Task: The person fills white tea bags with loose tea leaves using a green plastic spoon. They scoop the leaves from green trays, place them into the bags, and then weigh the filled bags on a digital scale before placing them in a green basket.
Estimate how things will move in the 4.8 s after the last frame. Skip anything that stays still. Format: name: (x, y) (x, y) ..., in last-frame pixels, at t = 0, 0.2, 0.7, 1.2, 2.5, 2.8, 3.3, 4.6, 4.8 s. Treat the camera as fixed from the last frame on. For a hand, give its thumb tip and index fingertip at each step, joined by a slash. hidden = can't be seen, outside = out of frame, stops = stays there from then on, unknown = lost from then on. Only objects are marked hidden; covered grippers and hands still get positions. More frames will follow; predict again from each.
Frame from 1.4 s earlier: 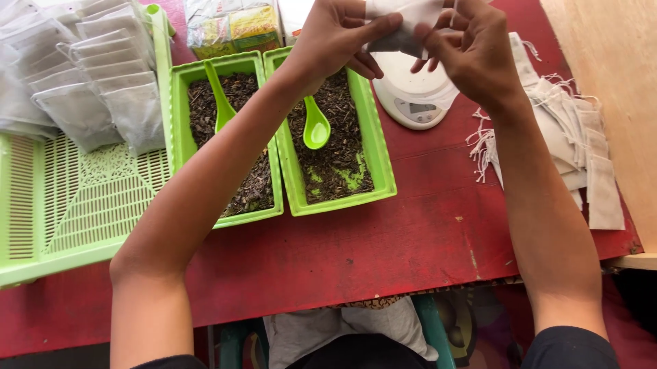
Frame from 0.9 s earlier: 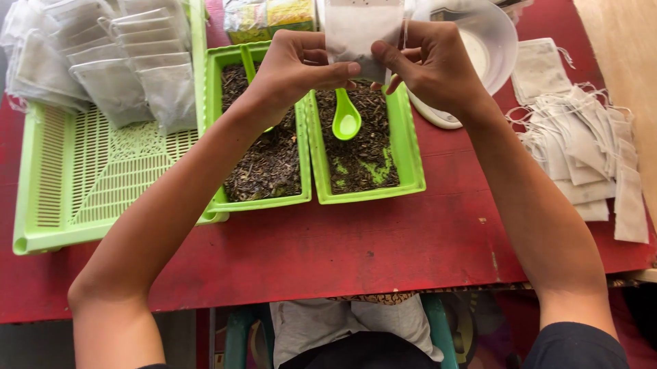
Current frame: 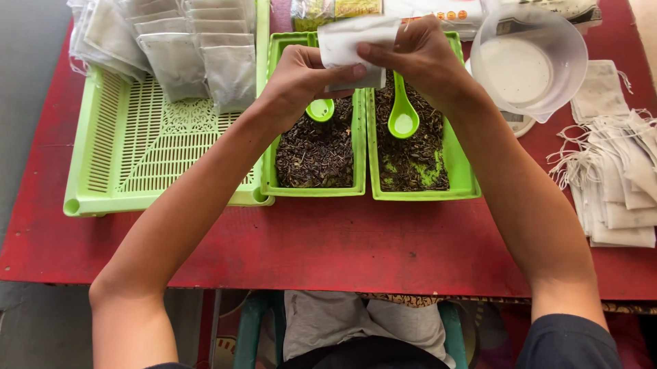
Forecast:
filled white tea bag: (355, 51) (358, 44) (348, 43) (274, 41) (170, 74) (179, 75) (178, 76) (183, 75) (184, 73)
left hand: (360, 74)/(359, 69) (360, 72)/(361, 70) (343, 52)/(338, 63) (261, 63)/(255, 60) (170, 97)/(159, 93) (174, 95)/(166, 94) (184, 108)/(145, 107) (187, 107)/(161, 89) (186, 105)/(166, 89)
right hand: (360, 54)/(357, 53) (388, 20)/(384, 26) (355, 82)/(351, 51) (283, 67)/(286, 44) (193, 90)/(188, 65) (196, 87)/(188, 55) (208, 108)/(217, 89) (230, 96)/(220, 97) (227, 103)/(217, 99)

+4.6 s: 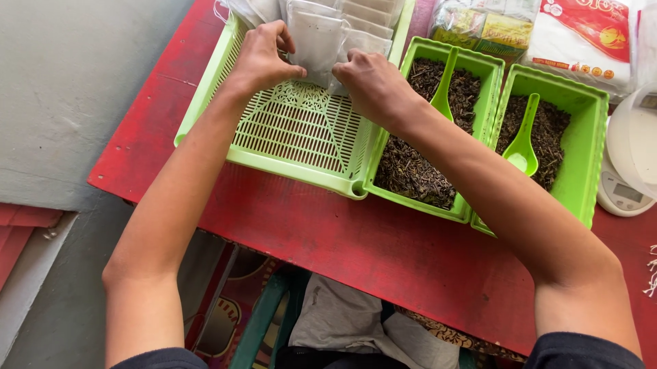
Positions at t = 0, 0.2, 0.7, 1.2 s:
left hand: (307, 77)/(291, 53) (307, 75)/(296, 54) (314, 53)/(300, 36) (322, 68)/(318, 60)
right hand: (352, 80)/(341, 78) (345, 86)/(337, 79) (324, 91)/(323, 63) (331, 76)/(337, 71)

